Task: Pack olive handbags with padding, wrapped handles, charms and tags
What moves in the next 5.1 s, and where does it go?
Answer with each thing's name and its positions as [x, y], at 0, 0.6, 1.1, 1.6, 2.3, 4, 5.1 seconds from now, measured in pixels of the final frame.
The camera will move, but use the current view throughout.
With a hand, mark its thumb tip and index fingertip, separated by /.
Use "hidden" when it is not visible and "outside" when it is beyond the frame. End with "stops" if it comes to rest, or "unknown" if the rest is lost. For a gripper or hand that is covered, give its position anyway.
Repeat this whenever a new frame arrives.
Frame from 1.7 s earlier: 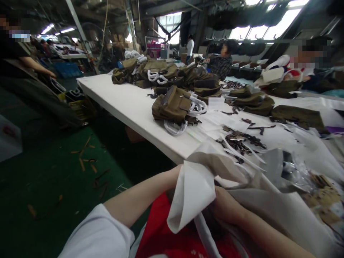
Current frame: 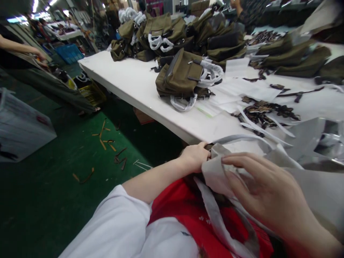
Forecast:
olive handbag with wrapped handles: [215, 193] [209, 172] [203, 176] [204, 166] [207, 167] [211, 177] [206, 170]
white padding paper: [242, 183] [255, 177] hidden hidden [238, 171] [210, 165] [221, 173]
left hand: [213, 163]/[210, 159] [204, 162]/[215, 157] [204, 166]/[220, 153] [225, 166]/[218, 169] [229, 188]/[240, 176] [234, 132]/[237, 153] [232, 202]/[232, 168]

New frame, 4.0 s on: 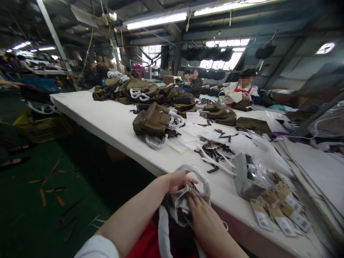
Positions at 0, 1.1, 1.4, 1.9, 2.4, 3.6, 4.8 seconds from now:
olive handbag with wrapped handles: [182, 219] [177, 210] [177, 209] [171, 208] [174, 217] [183, 218] [173, 213]
white padding paper: [180, 204] [189, 212] [188, 205] [191, 213] hidden hidden hidden
left hand: [193, 168]/[199, 186] [202, 247]/[198, 204] [184, 213]/[188, 192] unknown
right hand: [197, 212]/[187, 194] [209, 217]/[206, 208] [207, 215]/[205, 209] [203, 203]/[199, 207] [198, 215]/[196, 209] [206, 222]/[198, 214] [208, 203]/[203, 207]

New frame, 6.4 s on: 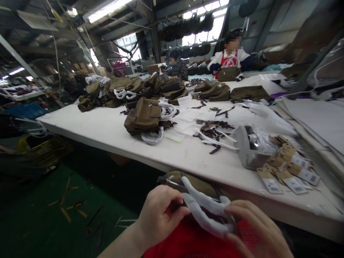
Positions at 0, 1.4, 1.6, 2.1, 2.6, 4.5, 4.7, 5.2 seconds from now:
olive handbag with wrapped handles: [196, 201] [214, 204] [214, 209] [216, 199] [191, 190] [194, 213] [195, 214] [191, 208]
white handle tie strip: hidden hidden hidden hidden hidden [203, 181] [209, 183] [213, 187]
left hand: [187, 211]/[182, 202] [206, 198]/[203, 185] [217, 199]/[218, 188] [211, 179]/[202, 189] [206, 176]/[200, 189] [207, 183]/[208, 187] [207, 188]/[211, 198] [215, 195]/[208, 207]
right hand: [231, 225]/[229, 209] [243, 216]/[231, 195] [233, 205]/[225, 194] [242, 193]/[235, 189] [232, 176]/[231, 175] [218, 206]/[216, 203] [215, 186]/[216, 192] [215, 180]/[212, 182]

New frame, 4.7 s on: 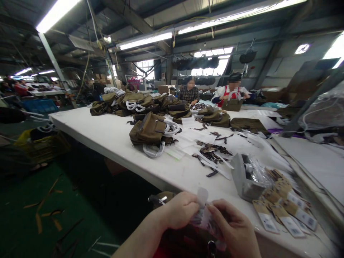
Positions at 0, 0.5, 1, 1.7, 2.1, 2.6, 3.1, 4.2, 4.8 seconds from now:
olive handbag with wrapped handles: [185, 233] [182, 226] [178, 229] [185, 221] [182, 218] [188, 233] [197, 234] [189, 228] [195, 220]
white handle tie strip: [203, 203] [206, 208] [206, 212] [209, 220] [204, 219] [208, 221] [210, 216] [207, 180] [192, 173]
left hand: [201, 207]/[203, 219] [207, 216]/[199, 228] [211, 208]/[208, 237] [214, 215]/[209, 241] [218, 228]/[205, 240] [210, 220]/[203, 236] [215, 249]/[210, 204] [194, 193]/[192, 189] [182, 186]/[176, 175]
right hand: [208, 206]/[208, 214] [208, 200]/[205, 203] [214, 214]/[207, 213] [211, 216]/[209, 229] [213, 217]/[204, 217] [212, 214]/[207, 215] [225, 215]/[217, 212] [230, 242]/[226, 233] [282, 232]/[279, 228]

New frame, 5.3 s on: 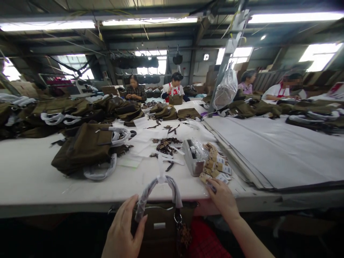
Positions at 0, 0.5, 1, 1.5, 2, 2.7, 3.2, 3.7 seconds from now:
olive handbag with wrapped handles: [159, 229] [159, 231] [160, 229] [149, 236] [149, 236] [149, 236] [149, 236] [149, 239]
brown barcode hang tag: [220, 176] [219, 179] [222, 177] [186, 211] outside outside [144, 252] [142, 243]
left hand: [142, 216]/[138, 198] [143, 222]/[142, 204] [139, 230]/[141, 216] [164, 240]/[159, 213] [144, 240]/[149, 240] outside [125, 246]/[130, 249] [133, 227]/[136, 228]
right hand: [208, 185]/[208, 180] [219, 183]/[221, 177] [221, 178]/[222, 177] [184, 217]/[183, 221] [153, 217]/[150, 221] [141, 230]/[135, 236] [149, 217]/[150, 209] [153, 216]/[153, 219]

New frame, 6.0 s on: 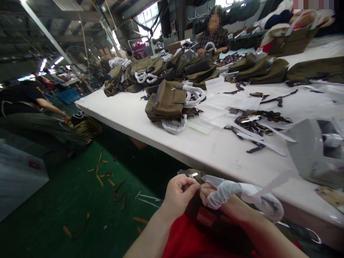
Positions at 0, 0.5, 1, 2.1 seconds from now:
olive handbag with wrapped handles: [226, 219] [231, 227] [234, 218] [254, 226]
white handle tie strip: [262, 192] [265, 193] [279, 179] [272, 178]
brown barcode hang tag: [206, 217] [207, 217] [212, 212] [223, 221]
left hand: [198, 185]/[198, 189] [200, 181]/[201, 190] [208, 201]/[203, 196] [214, 202]/[209, 188]
right hand: [209, 204]/[208, 207] [213, 210]/[205, 201] [230, 200]/[229, 189] outside

